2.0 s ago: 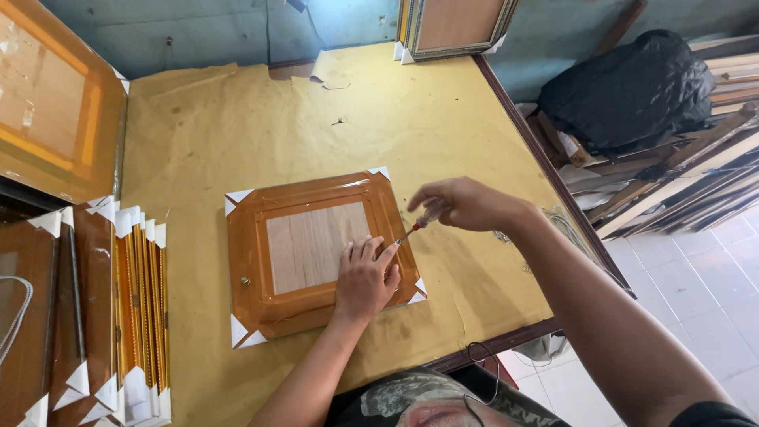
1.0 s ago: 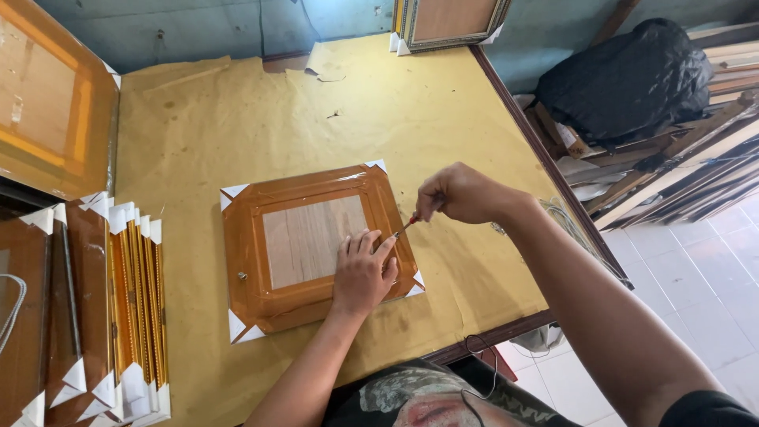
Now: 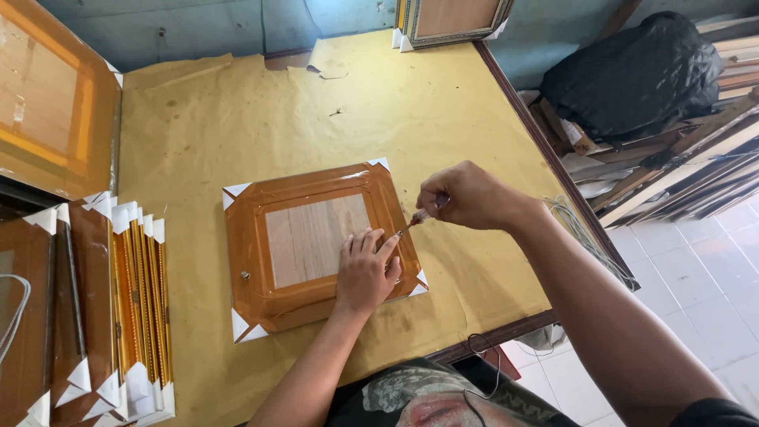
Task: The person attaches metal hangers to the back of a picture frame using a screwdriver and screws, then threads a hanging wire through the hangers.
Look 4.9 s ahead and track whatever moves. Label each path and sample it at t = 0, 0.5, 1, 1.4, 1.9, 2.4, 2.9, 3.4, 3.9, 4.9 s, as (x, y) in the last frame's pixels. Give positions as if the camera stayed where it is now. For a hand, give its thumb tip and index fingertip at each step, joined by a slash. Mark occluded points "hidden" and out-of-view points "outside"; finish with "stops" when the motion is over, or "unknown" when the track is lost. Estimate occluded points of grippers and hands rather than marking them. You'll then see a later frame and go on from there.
right hand: (440, 212)/(431, 214) (418, 186)/(431, 178) (430, 208)/(430, 183) (448, 203)/(417, 213) (422, 176)/(437, 188) (443, 212)/(420, 199) (404, 204)/(422, 157) (432, 205)/(421, 174) (446, 204)/(398, 197) (436, 209)/(430, 201)

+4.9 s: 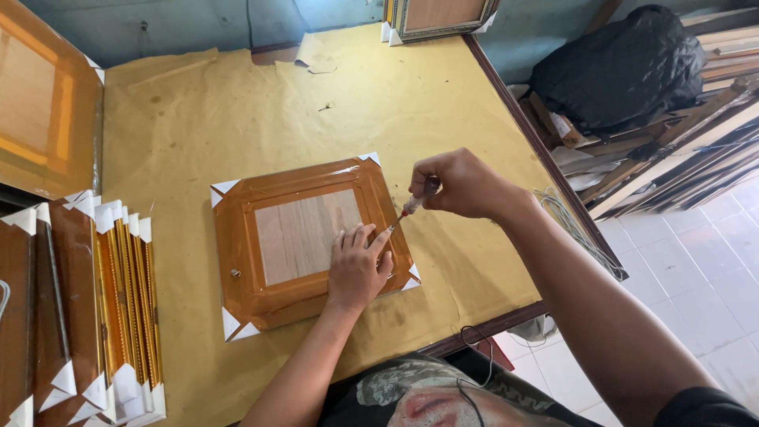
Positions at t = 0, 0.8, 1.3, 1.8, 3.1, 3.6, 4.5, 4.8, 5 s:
screwdriver with clear and red handle: (406, 211) (415, 208) (407, 212) (431, 178) (426, 213) stops
right hand: (427, 202)/(421, 194) (430, 173)/(436, 178) (438, 200)/(410, 197) (459, 184)/(456, 166) (395, 231)/(397, 227) (480, 217)/(483, 211) (572, 252)/(573, 243) (540, 232)/(537, 224) (468, 227)/(468, 218)

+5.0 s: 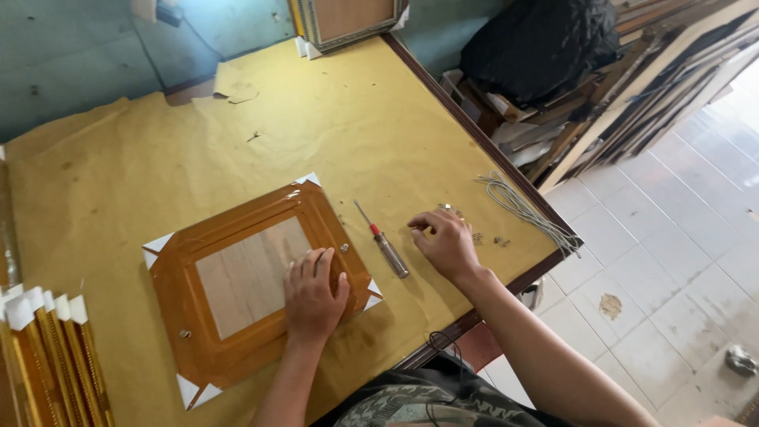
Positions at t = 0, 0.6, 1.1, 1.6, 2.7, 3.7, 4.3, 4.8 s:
screwdriver with clear and red handle: (376, 231) (376, 231) (376, 231) (370, 230) (195, 325) (184, 326) (181, 326) (184, 317)
small metal hanger: (345, 248) (347, 249) (407, 232) hidden hidden hidden hidden hidden
left hand: (341, 277)/(331, 251) (341, 279)/(328, 253) (339, 278)/(329, 252) (281, 313)/(272, 292) (223, 347)/(193, 347) stops
right hand: (414, 234)/(412, 225) (348, 253)/(351, 248) (406, 223)/(407, 225) (384, 260)/(390, 247) (183, 310)/(193, 295) (164, 310)/(180, 294) (156, 309)/(175, 295) (159, 306)/(186, 287)

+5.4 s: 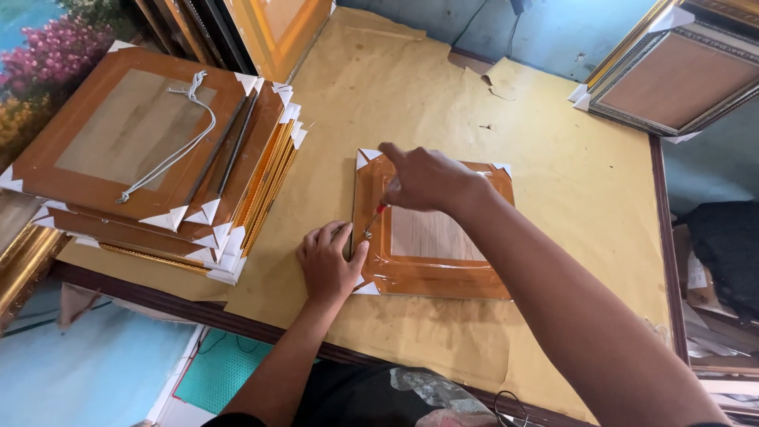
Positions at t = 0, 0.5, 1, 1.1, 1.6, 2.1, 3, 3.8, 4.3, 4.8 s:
right hand: (388, 201)/(384, 157) (383, 191)/(384, 186) (374, 168)/(412, 193) (380, 159)/(423, 190) (386, 196)/(388, 184) (381, 163)/(413, 186) (394, 194)/(383, 187) (389, 190)/(385, 189) (382, 163)/(410, 182) (379, 190)/(388, 192)

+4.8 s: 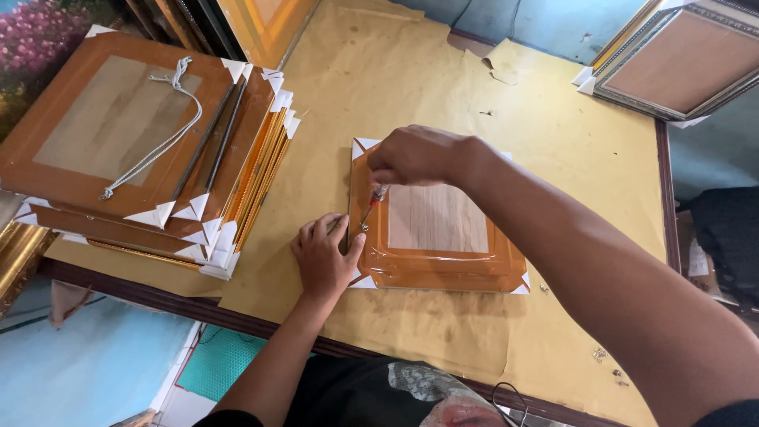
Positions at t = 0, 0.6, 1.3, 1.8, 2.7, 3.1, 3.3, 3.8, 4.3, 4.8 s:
right hand: (374, 182)/(383, 184) (352, 154)/(384, 176) (377, 195)/(369, 187) (338, 166)/(378, 161) (391, 179)/(399, 173) (368, 158)/(389, 172) (375, 172)/(383, 173) (362, 154)/(398, 160) (384, 185)/(371, 185) (378, 150)/(402, 155)

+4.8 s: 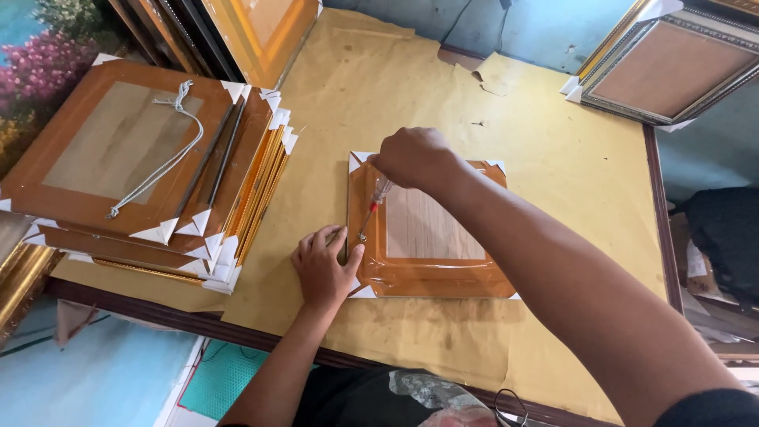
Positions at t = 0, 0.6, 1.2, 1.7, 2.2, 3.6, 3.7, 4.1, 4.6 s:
right hand: (372, 162)/(395, 167) (379, 195)/(368, 186) (377, 184)/(374, 179) (341, 186)/(373, 174) (366, 196)/(365, 184) (383, 197)/(359, 195) (371, 189)/(359, 174) (376, 185)/(377, 181) (371, 207)/(359, 162)

